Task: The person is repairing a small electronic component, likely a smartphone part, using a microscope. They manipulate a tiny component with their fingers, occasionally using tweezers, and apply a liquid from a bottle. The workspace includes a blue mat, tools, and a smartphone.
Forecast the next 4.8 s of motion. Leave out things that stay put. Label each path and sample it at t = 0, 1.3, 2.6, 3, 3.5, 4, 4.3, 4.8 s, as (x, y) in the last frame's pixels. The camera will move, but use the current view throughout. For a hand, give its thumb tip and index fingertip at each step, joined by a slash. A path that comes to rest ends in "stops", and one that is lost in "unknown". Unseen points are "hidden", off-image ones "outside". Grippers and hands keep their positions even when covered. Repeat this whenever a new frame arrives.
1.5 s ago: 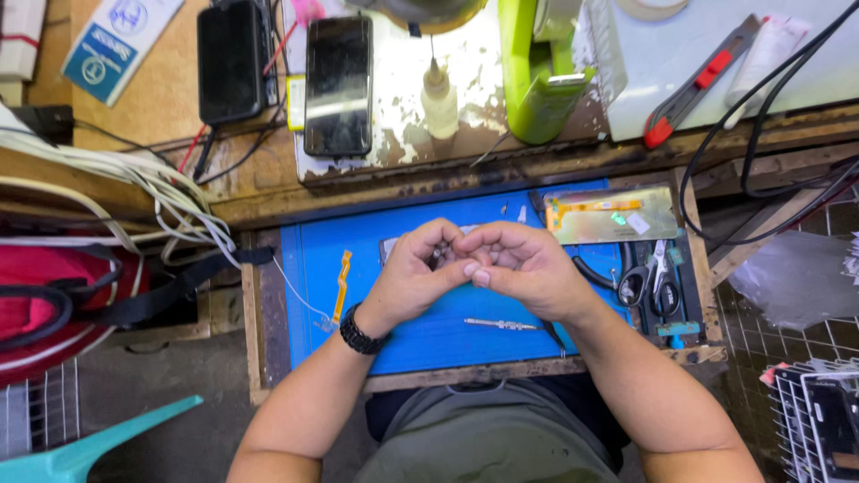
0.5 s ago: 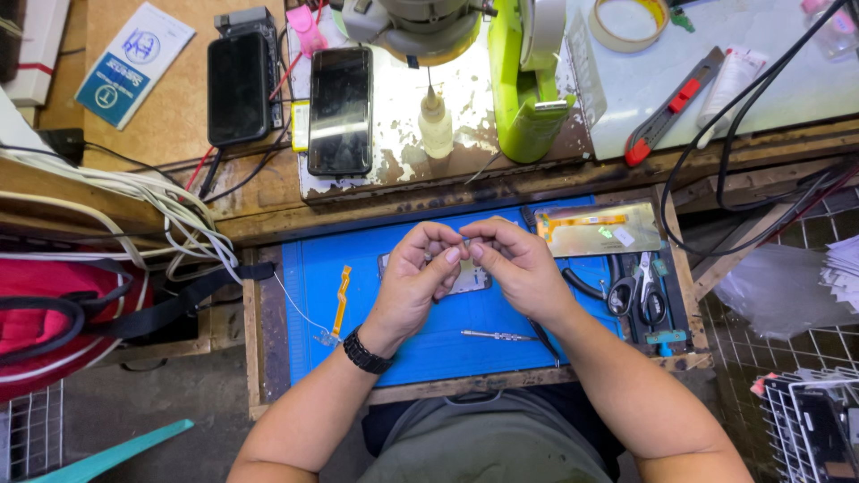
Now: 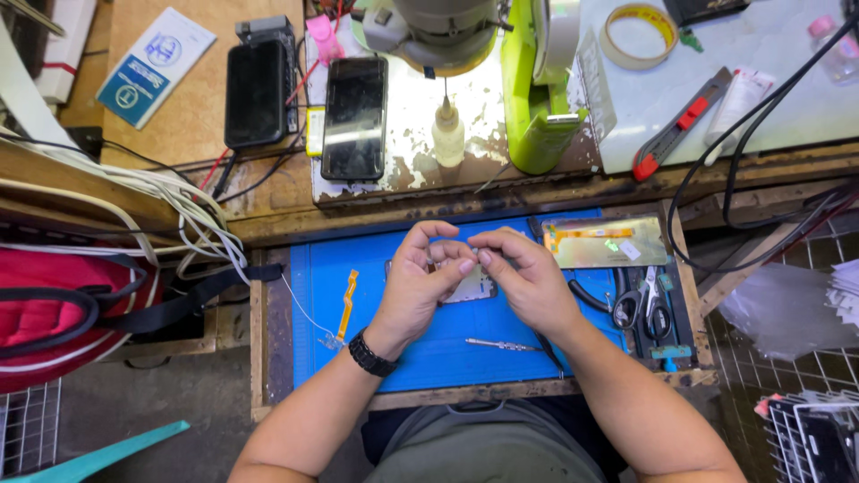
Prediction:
left hand: (465, 263)/(454, 234) (470, 275)/(467, 243) (468, 263)/(473, 256) (470, 267)/(475, 261) (470, 271)/(477, 266) stops
right hand: (482, 257)/(471, 245) (471, 277)/(462, 256) (488, 256)/(475, 248) (484, 262)/(473, 253) stops

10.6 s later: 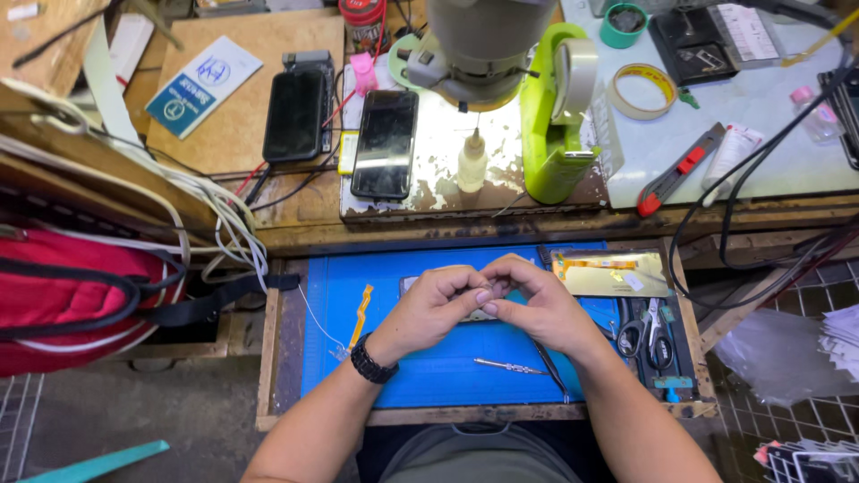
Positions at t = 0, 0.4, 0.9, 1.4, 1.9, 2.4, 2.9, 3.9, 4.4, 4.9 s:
left hand: (486, 295)/(490, 301) (477, 289)/(484, 288) (483, 297)/(487, 298) (488, 297)/(472, 290) (487, 293)/(472, 278) (488, 302)/(459, 293) (480, 288)/(458, 276) (486, 287)/(478, 277) stops
right hand: (486, 307)/(480, 284) (490, 297)/(482, 278) (486, 298)/(478, 284) (484, 295)/(476, 283) (485, 292)/(479, 278) (486, 301)/(474, 277) (490, 293)/(482, 280) (493, 292)/(485, 275) (491, 296)/(486, 279) (491, 288)/(489, 277)

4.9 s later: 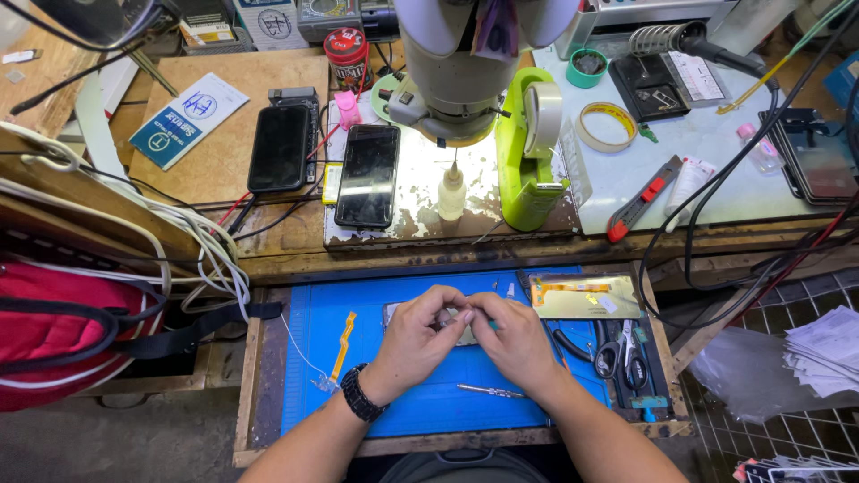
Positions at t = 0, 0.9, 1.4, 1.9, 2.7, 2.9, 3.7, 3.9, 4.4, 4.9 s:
left hand: (470, 315)/(464, 304) (455, 306)/(461, 306) (455, 310)/(464, 302) (454, 310)/(458, 300) (459, 319)/(461, 315) (458, 318)/(463, 316) (464, 320)/(468, 314) (463, 322)/(469, 315) stops

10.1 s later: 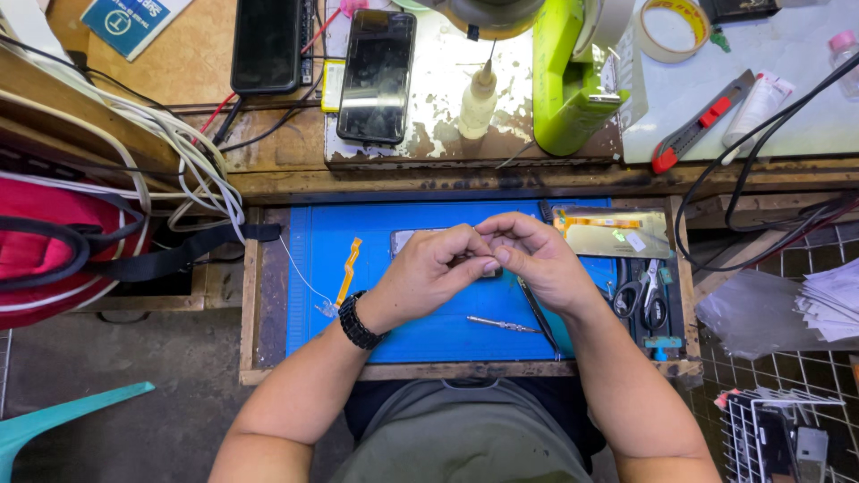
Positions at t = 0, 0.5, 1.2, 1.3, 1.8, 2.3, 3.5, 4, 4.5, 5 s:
tiny electronic component: (493, 250) (494, 256) (494, 261) (496, 261) (496, 263) (494, 265) stops
left hand: (491, 266)/(486, 261) (494, 270)/(486, 261) (495, 274)/(488, 267) (494, 278)/(487, 271) (496, 278)/(489, 269) (498, 282)/(486, 273) stops
right hand: (496, 249)/(482, 230) (498, 254)/(478, 239) (502, 259)/(477, 239) (502, 262)/(477, 239) (504, 261)/(475, 241) (503, 264)/(474, 245) stops

